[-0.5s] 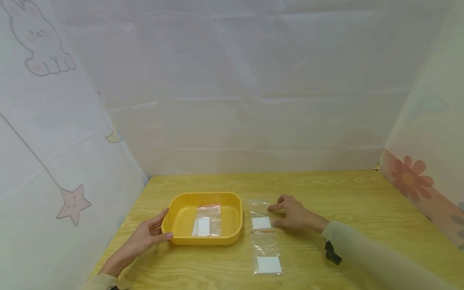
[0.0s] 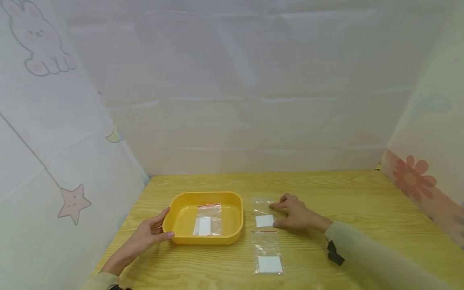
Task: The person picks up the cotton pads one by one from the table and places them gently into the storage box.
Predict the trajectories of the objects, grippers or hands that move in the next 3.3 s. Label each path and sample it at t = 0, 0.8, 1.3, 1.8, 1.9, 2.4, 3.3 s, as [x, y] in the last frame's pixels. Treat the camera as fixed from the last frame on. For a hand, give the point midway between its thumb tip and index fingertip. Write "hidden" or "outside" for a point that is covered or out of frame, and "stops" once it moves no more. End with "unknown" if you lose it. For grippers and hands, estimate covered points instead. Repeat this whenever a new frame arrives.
clear zip bag with white cotton pad: [263, 214] [264, 214] [263, 213] [266, 214] [266, 213] [265, 208] [217, 204]
right hand: [276, 217] [276, 219] [275, 213] [273, 213] [273, 214] [273, 207] [223, 203]

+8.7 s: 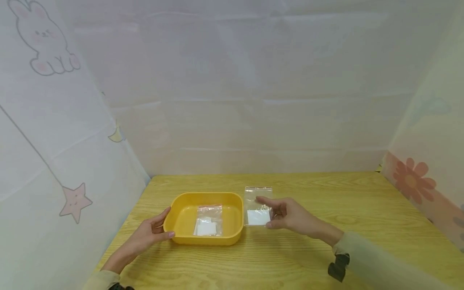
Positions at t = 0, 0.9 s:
clear zip bag with white cotton pad: [258, 207] [207, 215]
right hand: [265, 213] [213, 220]

